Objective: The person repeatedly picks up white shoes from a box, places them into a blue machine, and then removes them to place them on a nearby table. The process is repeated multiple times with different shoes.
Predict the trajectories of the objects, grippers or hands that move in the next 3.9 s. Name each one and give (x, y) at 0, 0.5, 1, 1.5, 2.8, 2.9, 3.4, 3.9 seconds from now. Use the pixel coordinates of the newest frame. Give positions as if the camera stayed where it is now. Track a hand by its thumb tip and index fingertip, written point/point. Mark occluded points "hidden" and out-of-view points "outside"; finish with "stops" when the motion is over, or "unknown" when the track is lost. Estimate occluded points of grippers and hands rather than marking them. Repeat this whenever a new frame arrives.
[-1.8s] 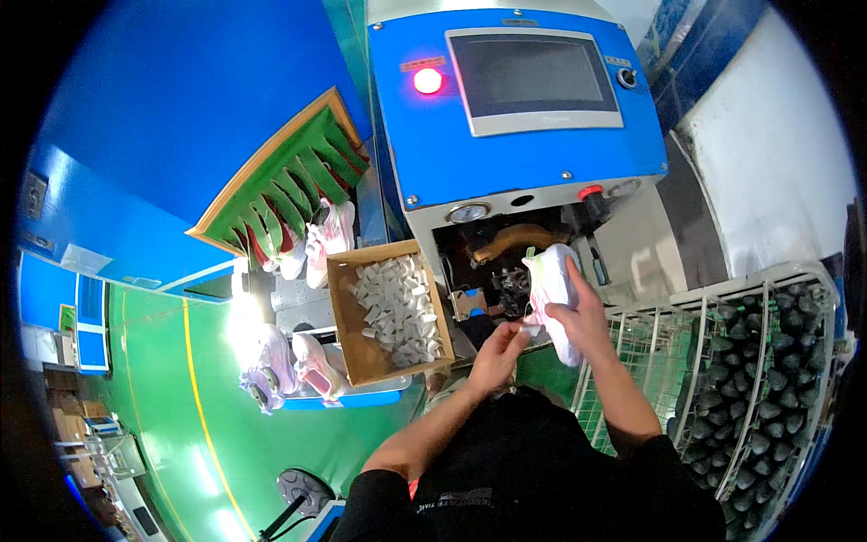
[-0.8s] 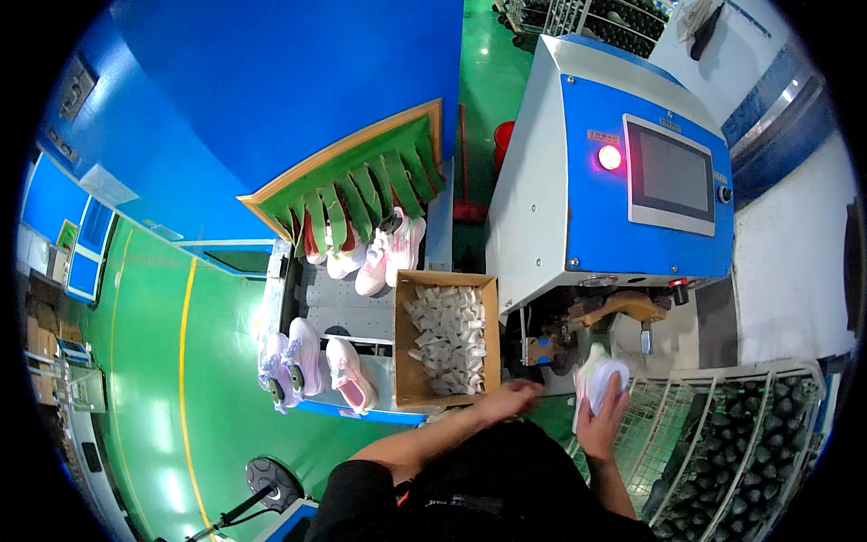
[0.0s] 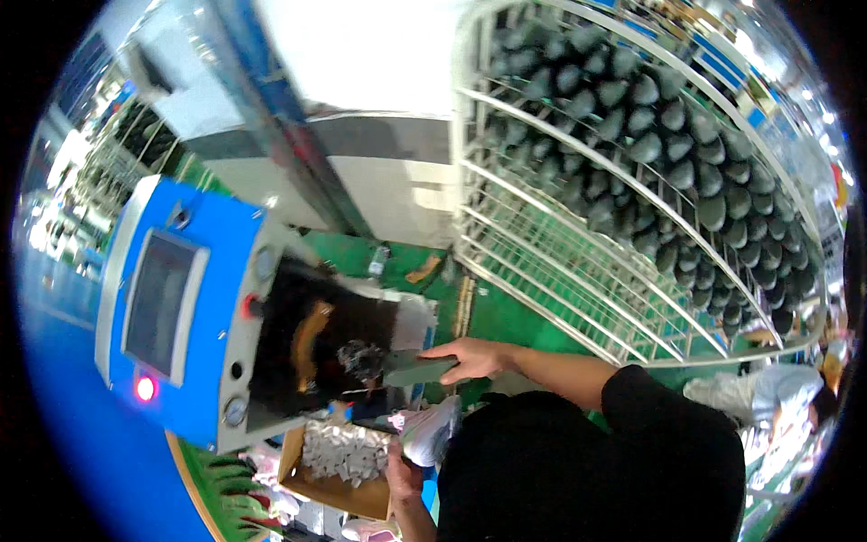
white and pink sneaker: (428, 431) (480, 408) (501, 410) (508, 436) (371, 524) (374, 522) outside (678, 533)
white and pink sneaker: (371, 530) hidden hidden hidden (381, 489) (383, 492) (576, 518) (709, 518)
dark green shoe last: (419, 370) (663, 302) (634, 276) (604, 233) hidden hidden hidden hidden
left hand: (397, 439)/(410, 427) (473, 400)/(472, 404) (504, 396)/(500, 397) (508, 421)/(503, 417) (403, 515)/(402, 520) (406, 516)/(404, 521) outside outside
right hand: (449, 382)/(423, 354) (644, 304)/(649, 293) (636, 301)/(647, 290) (602, 243)/(615, 227) (479, 346)/(483, 342) (464, 348)/(465, 343) (436, 368)/(431, 362) (414, 348)/(409, 344)

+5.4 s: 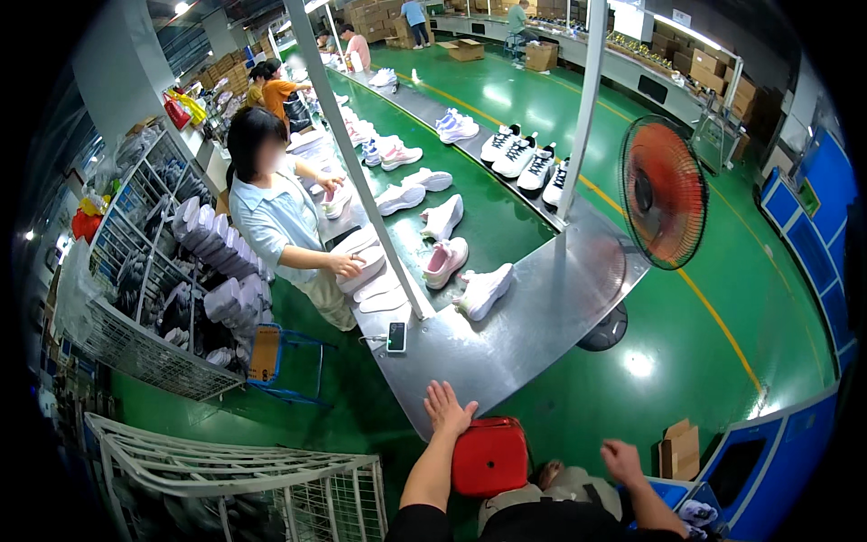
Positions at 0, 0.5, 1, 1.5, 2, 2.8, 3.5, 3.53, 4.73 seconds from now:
white and pink sneaker: (484, 291) (478, 300) (443, 225) (408, 208) (408, 208) hidden hidden hidden hidden
white and pink sneaker: (442, 218) (442, 218) (442, 218) (447, 239) (423, 243) hidden hidden hidden hidden
left hand: (474, 403)/(443, 382) (474, 410)/(439, 391) (461, 322)/(439, 312) (452, 280)/(450, 275) (464, 274)/(456, 271) outside outside outside outside
right hand: (604, 450)/(605, 443) (492, 299)/(488, 272) (465, 231)/(454, 208) (437, 219)/(436, 205) (440, 231)/(431, 226) (530, 476)/(520, 476) outside outside outside

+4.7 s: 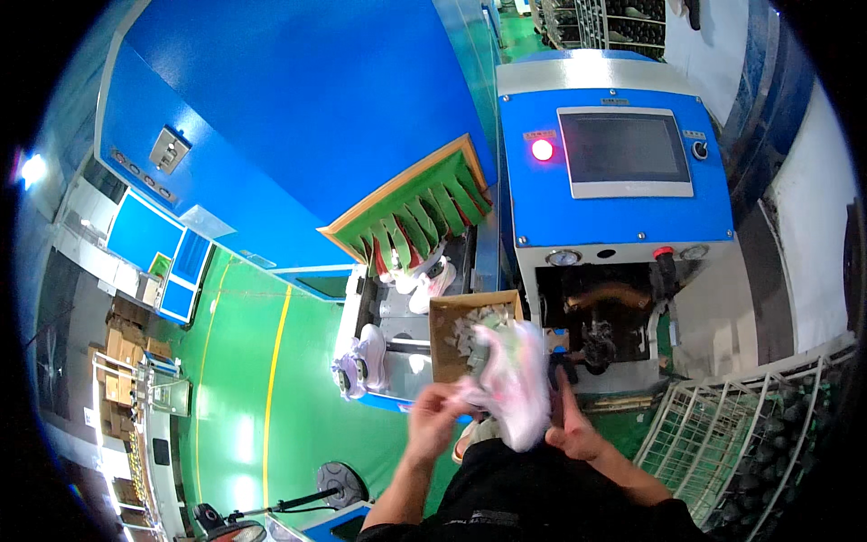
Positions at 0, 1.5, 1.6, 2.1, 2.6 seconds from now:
white and pink sneaker: (515, 383) (600, 313) (599, 312) (564, 368) (547, 429)
left hand: (466, 402)/(459, 399) (547, 380)/(540, 388) (516, 379)/(511, 387) (547, 372)/(557, 396) (531, 402)/(542, 411)
right hand: (546, 425)/(558, 377) (603, 344)/(619, 308) (604, 345)/(619, 309) (578, 417)/(598, 386) (579, 363)/(600, 353)

